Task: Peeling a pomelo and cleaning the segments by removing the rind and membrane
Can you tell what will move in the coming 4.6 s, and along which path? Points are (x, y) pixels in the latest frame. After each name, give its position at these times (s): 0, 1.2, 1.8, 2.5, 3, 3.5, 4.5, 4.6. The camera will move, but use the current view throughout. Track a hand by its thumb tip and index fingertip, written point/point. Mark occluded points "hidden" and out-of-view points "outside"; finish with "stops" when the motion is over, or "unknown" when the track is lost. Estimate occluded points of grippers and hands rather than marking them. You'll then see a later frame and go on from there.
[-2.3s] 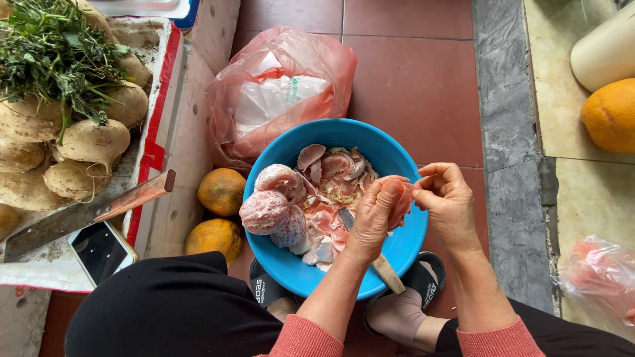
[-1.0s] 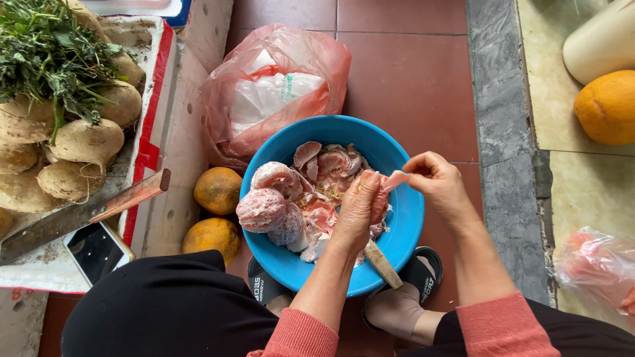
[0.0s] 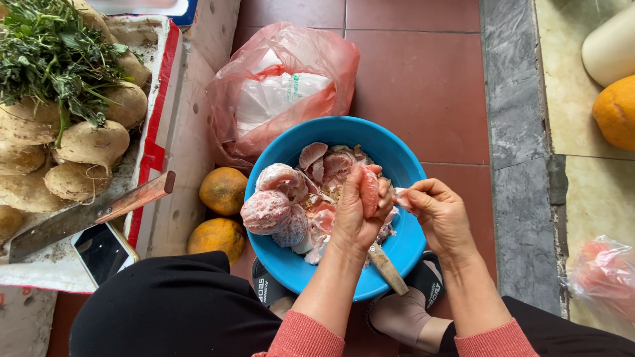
pink pomelo segment: (369, 191) (386, 195) (389, 200) (386, 194) (381, 190) (384, 189) (377, 189) (378, 188)
left hand: (355, 166)/(376, 166) (384, 179)/(382, 172) (383, 180)/(381, 178) (380, 175)/(379, 171) (375, 170)/(375, 163) (379, 170)/(380, 163) (367, 168)/(369, 163) (369, 169)/(370, 164)
right hand: (411, 191)/(414, 190) (392, 189)/(396, 181) (397, 191)/(400, 182) (397, 194)/(401, 183) (397, 195)/(396, 190) (394, 197)/(391, 194) (395, 197)/(396, 194) (394, 192)/(398, 185)

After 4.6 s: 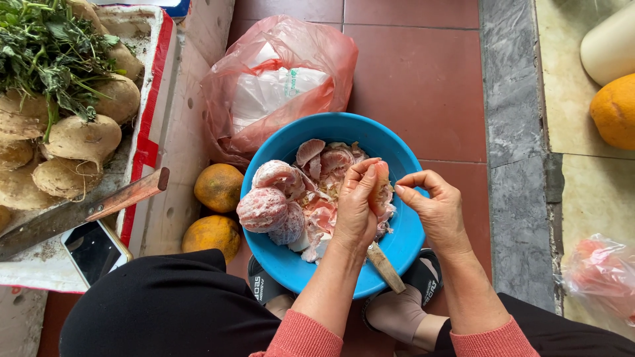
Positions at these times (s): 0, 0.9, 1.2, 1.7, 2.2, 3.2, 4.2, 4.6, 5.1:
pink pomelo segment: (380, 187) (385, 197) (384, 194) (365, 190) (358, 190) (370, 188) (383, 196) (375, 186) (386, 185)
small wooden-handled knife: (375, 254) (375, 254) (375, 254) (393, 245) (412, 235) (387, 218) (462, 183) (410, 226) (401, 213)
left hand: (371, 168)/(372, 162) (373, 174)/(386, 174) (375, 169)/(385, 170) (344, 165)/(365, 159) (338, 165)/(357, 173) (352, 169)/(363, 177) (373, 167)/(387, 166) (357, 161)/(380, 155) (371, 163)/(388, 160)
right hand: (396, 192)/(400, 185) (389, 195)/(392, 176) (393, 195)/(399, 173) (365, 262)/(370, 242) (419, 229)/(406, 205) (391, 245)/(392, 203) (468, 176)/(455, 154) (419, 255)/(421, 201) (404, 240)/(409, 192)

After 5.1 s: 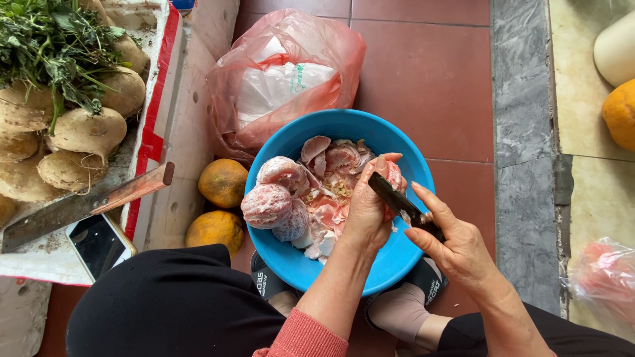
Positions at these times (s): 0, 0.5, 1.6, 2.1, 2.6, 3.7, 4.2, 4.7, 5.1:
pink pomelo segment: (393, 181) (398, 183) (398, 195) (397, 192) (401, 192) (382, 188) (382, 182) (429, 200) (614, 267)
small wooden-handled knife: (409, 211) (407, 200) (435, 211) (422, 207) (429, 214) hidden (385, 251) stops
left hand: (378, 159)/(396, 157) (390, 162)/(403, 159) (397, 167)/(411, 162) (399, 164)/(413, 159) (399, 165)/(409, 159) (374, 157)/(391, 144) (359, 157)/(380, 144) (428, 178)/(443, 163) (449, 182)/(441, 161)
right hand: (410, 238)/(416, 189) (400, 222)/(405, 180) (432, 226)/(422, 172) (416, 228)/(412, 179) (428, 208)/(419, 176) (362, 247)/(367, 214) (399, 207)/(404, 182) (426, 201)/(436, 177) (621, 270)/outside

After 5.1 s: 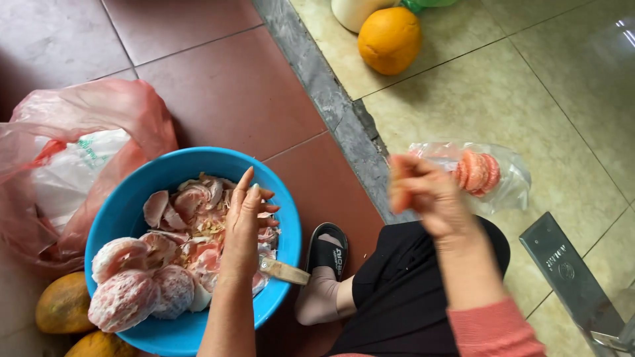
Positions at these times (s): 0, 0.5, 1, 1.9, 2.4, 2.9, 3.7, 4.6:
pink pomelo segment: (400, 183) (466, 173) (470, 176) (464, 176) hidden hidden hidden hidden
small wooden-handled knife: (268, 267) (268, 267) (268, 267) (268, 267) (268, 267) (248, 259) (267, 235) (260, 266)
pomelo segment with white membrane: hidden hidden hidden hidden hidden hidden (201, 194) (200, 224)
left hand: (253, 189)/(249, 171) (272, 199)/(263, 181) (262, 200)/(253, 184) (260, 199)/(251, 183) (183, 204)/(167, 196) (188, 221)/(182, 216) (193, 204)/(191, 193) (181, 212)/(193, 207)
right hand: (403, 183)/(402, 159) (461, 168)/(470, 157) (467, 162)/(478, 163) (461, 167)/(472, 157) (344, 209)/(337, 182) (269, 274)/(248, 248) (265, 243)/(261, 221) (274, 287)/(267, 239)

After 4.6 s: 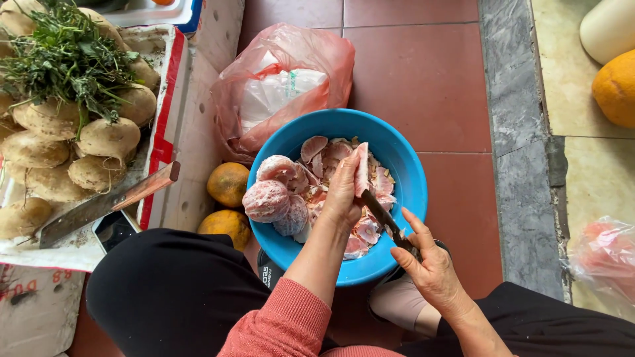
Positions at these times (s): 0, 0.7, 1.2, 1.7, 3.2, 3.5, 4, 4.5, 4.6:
small wooden-handled knife: (393, 229) (384, 236) (364, 207) (387, 203) (367, 188) (388, 195) (391, 202) (373, 183) (370, 182)
pomelo segment with white membrane: (361, 170) (359, 177) (370, 177) (367, 181) (379, 180) (382, 183) (369, 178) (379, 179) (376, 179)
left hand: (354, 153)/(362, 154) (350, 162)/(359, 157) (362, 162)/(367, 171) (365, 157)/(364, 171) (376, 164)/(384, 164) (377, 162)/(383, 161) (363, 156)/(377, 164) (370, 160)/(375, 164) (370, 160)/(374, 164)
right hand: (395, 253)/(406, 212) (393, 258)/(400, 216) (373, 227)/(377, 189) (402, 229)/(399, 194) (381, 215)/(379, 177) (412, 195)/(402, 169) (404, 231)/(407, 181) (386, 211)/(391, 167) (383, 211)/(387, 168)

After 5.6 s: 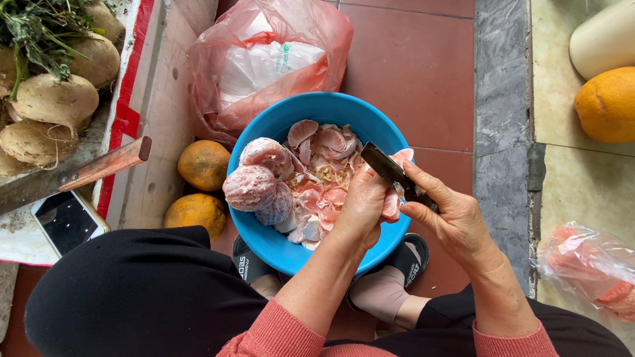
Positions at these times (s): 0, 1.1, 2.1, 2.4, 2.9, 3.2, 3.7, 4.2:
small wooden-handled knife: (405, 183) (426, 187) (366, 176) (368, 239) stops
pomelo segment with white membrane: (395, 185) (396, 198) (396, 210) (387, 190) (383, 183) (383, 181) (382, 180) (384, 185)
left hand: (394, 160)/(401, 154) (400, 175)/(413, 165) (408, 188)/(414, 185) (388, 166)/(391, 166) (382, 156)/(384, 157) (377, 157)/(375, 158) (373, 159)/(372, 158) (376, 160)/(381, 165)
right hand: (396, 207)/(401, 163) (453, 188)/(423, 166) (399, 172)/(400, 159) (399, 186)/(400, 182) (392, 186)/(392, 180) (392, 192)/(394, 185) (388, 198)/(391, 193) (399, 174)/(397, 170)

